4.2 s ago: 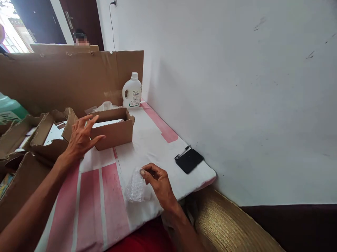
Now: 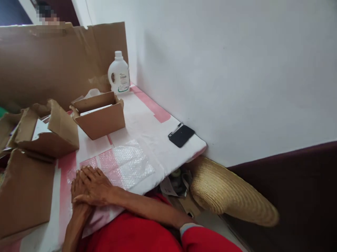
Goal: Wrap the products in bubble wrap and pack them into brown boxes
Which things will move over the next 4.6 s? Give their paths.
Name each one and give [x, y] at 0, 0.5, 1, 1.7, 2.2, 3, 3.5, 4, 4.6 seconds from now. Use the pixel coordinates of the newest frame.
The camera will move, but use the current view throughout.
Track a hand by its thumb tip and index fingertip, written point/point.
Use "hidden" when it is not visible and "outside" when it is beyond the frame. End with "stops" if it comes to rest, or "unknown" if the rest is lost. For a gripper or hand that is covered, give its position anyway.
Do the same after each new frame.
clear bubble wrap sheet: [115, 172] [112, 176] [112, 192] [111, 192] [105, 183] [105, 180] [104, 182] [103, 183] [108, 179]
left hand: [94, 180]/[90, 167] [98, 178]/[87, 167] [86, 223]/[76, 197] [70, 230]/[78, 214] [72, 207]/[71, 207] [95, 199]/[91, 185] [114, 203]/[116, 187] [118, 201]/[118, 184] [121, 206]/[117, 184]
right hand: [68, 201]/[76, 172] [130, 150]/[134, 137] [151, 186]/[144, 160] [154, 177]/[145, 172] [144, 164]/[146, 168] [142, 161]/[146, 167] [106, 203]/[104, 183] [133, 179]/[137, 159] [127, 177]/[128, 178]

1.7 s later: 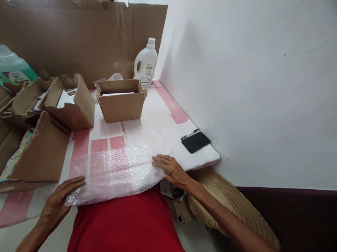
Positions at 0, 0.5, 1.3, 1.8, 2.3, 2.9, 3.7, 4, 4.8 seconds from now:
clear bubble wrap sheet: [116, 174] [112, 164] [112, 161] [112, 163] [110, 164] [114, 161] [117, 159] [119, 159] [125, 157]
left hand: [74, 195]/[83, 184] [80, 176]/[78, 176] [101, 176]/[101, 162] [116, 184]/[121, 170] [120, 183]/[124, 168] [122, 189]/[122, 168] [117, 183]/[120, 171] [102, 189]/[105, 180] [104, 166]/[110, 148]
right hand: [159, 172]/[151, 164] [153, 157]/[153, 161] [150, 154]/[153, 161] [112, 181]/[113, 163] [138, 167]/[146, 151] [133, 164]/[133, 165] [120, 177]/[115, 172] [120, 178]/[118, 173] [130, 171]/[127, 172]

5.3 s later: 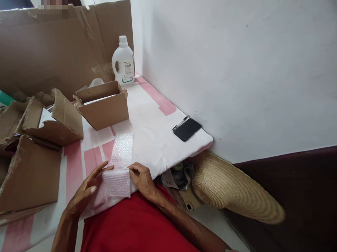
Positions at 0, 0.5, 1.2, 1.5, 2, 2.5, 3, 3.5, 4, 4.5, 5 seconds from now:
clear bubble wrap sheet: [119, 168] [119, 169] [120, 158] [121, 156] [121, 158] [122, 165] [124, 158] [123, 160] [123, 155] [113, 117] [99, 94]
left hand: [95, 184]/[106, 163] [100, 182]/[105, 168] [110, 170]/[107, 162] [116, 182]/[118, 172] [113, 183]/[119, 179] [116, 163]/[117, 158] [128, 171]/[129, 157] [130, 175]/[128, 161] [110, 166]/[117, 158] [104, 153]/[98, 140] [94, 96]/[97, 94]
right hand: [128, 171]/[126, 174] [129, 172]/[128, 179] [128, 170]/[132, 177] [128, 169]/[133, 176] [133, 166]/[128, 163] [133, 171]/[131, 170] [134, 166]/[132, 159] [122, 160]/[121, 149] [122, 141]/[132, 153] [119, 104]/[120, 110] [95, 98]/[103, 99]

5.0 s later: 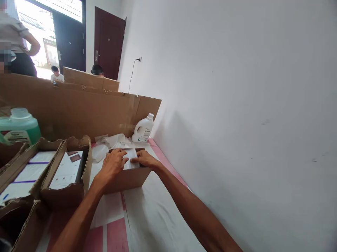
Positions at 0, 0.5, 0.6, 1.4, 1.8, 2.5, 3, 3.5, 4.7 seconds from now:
open brown cardboard box with white product: [127, 172] [127, 172] [127, 172] [140, 179] [144, 219] [135, 225] [164, 173] [176, 153] [176, 155]
clear bubble wrap sheet: [131, 157] [128, 161] [129, 163] [142, 176] [149, 218] [145, 223] [166, 169] [177, 148] [176, 149]
left hand: [126, 158]/[127, 154] [124, 167]/[126, 159] [125, 167]/[126, 159] [121, 197]/[114, 186] outside/[102, 224] outside/[97, 234] [157, 179]/[147, 170] [171, 165]/[166, 160] [78, 234]/[58, 227]
right hand: [127, 161]/[132, 163] [129, 169]/[127, 161] [129, 170]/[127, 162] [153, 194]/[153, 179] [163, 235]/[158, 223] outside/[164, 229] [169, 202]/[172, 192] [174, 175]/[175, 171] [101, 144]/[92, 146]

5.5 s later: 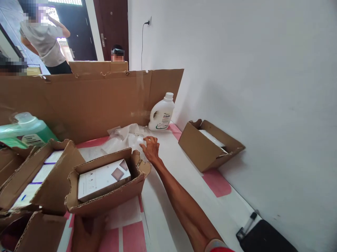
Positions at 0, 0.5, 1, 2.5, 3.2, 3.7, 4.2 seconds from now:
open brown cardboard box with white product: [105, 183] hidden hidden [127, 203] stops
clear bubble wrap sheet: [140, 143] [145, 145] [179, 144] outside outside outside outside
right hand: [142, 143]/[142, 140] [148, 144]/[146, 143] [193, 149]/[188, 148] outside outside outside outside

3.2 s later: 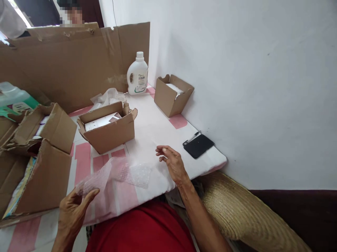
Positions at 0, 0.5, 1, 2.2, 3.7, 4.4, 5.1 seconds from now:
clear bubble wrap sheet: [112, 179] [96, 193] [92, 209] [129, 174] [128, 192] [122, 182] [124, 179]
left hand: [98, 190]/[93, 187] [95, 208]/[89, 201] [89, 214]/[92, 201] [102, 189]/[94, 176] [87, 224]/[97, 203] [87, 203]/[85, 202] [93, 197]/[87, 194]
right hand: [161, 150]/[157, 149] [106, 192]/[103, 179] [100, 187]/[99, 189] [94, 208]/[95, 187] [167, 193]/[157, 176] [161, 172]/[161, 175] [160, 169]/[161, 171]

